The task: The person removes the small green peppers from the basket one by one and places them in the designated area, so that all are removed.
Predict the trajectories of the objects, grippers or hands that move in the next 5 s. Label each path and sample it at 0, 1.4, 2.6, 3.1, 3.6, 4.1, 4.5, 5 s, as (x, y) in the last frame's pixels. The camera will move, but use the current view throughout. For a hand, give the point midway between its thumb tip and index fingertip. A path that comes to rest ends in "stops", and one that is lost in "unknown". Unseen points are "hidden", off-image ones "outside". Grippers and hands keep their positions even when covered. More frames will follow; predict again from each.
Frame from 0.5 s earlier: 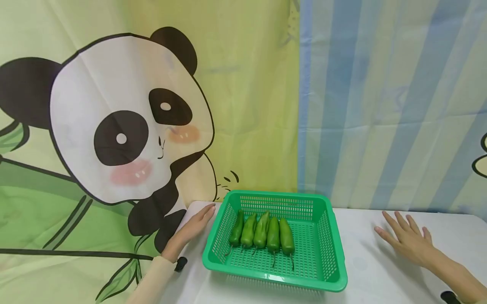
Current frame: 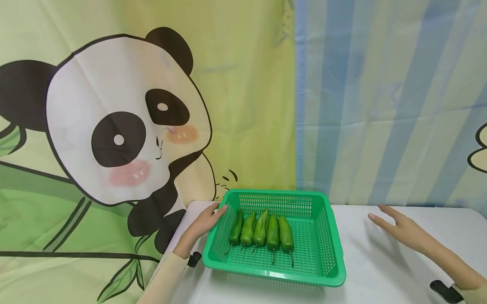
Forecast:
right hand: (376, 212) (342, 195) (284, 208) (280, 221) stops

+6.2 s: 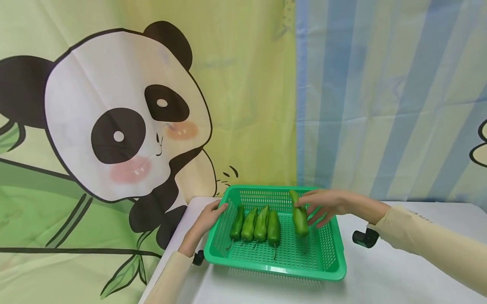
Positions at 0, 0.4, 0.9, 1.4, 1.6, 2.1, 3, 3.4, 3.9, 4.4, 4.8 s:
green pepper: (299, 216) (316, 209) (343, 208) (356, 225) (357, 233) (357, 239) (358, 241) (351, 236) stops
right hand: (296, 204) (313, 197) (340, 201) (356, 215) (357, 224) (357, 229) (357, 226) (355, 213) (349, 198) (326, 196) (310, 200)

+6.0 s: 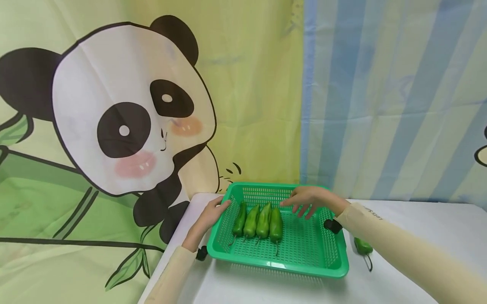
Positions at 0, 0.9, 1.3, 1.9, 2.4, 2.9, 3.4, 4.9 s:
green pepper: (275, 225) (275, 225) (275, 225) (278, 227) (283, 225) (282, 222) (280, 221) (304, 208)
right hand: (282, 203) (276, 216) (274, 216) (275, 215) (279, 212) (280, 212) (279, 210) (304, 196)

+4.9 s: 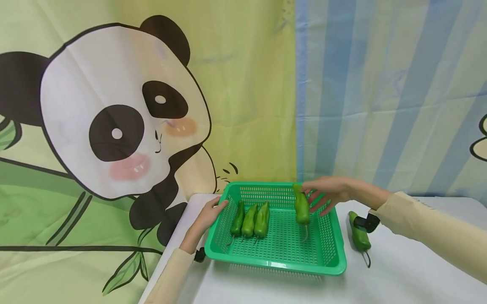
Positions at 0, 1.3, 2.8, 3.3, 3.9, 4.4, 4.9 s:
green pepper: (301, 206) (352, 214) (374, 233) (372, 232) stops
right hand: (301, 194) (352, 202) (370, 220) (368, 221) (370, 220) (367, 209) (363, 199)

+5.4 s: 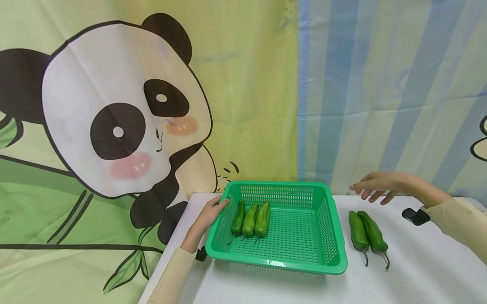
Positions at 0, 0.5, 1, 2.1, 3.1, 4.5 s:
right hand: (354, 192) (342, 187) (327, 187) (295, 199) (271, 212) (263, 209)

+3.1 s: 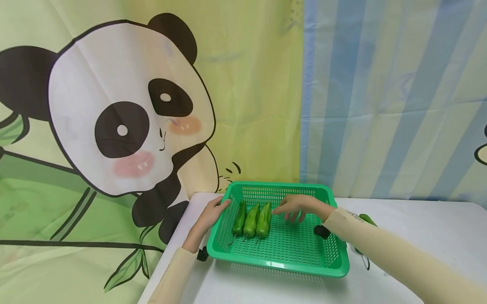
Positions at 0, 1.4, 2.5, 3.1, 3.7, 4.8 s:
green pepper: (264, 221) (264, 223) (264, 225) (266, 228) (266, 226) (277, 216)
right hand: (273, 213) (265, 210) (263, 217) (263, 219) (263, 215) (276, 205)

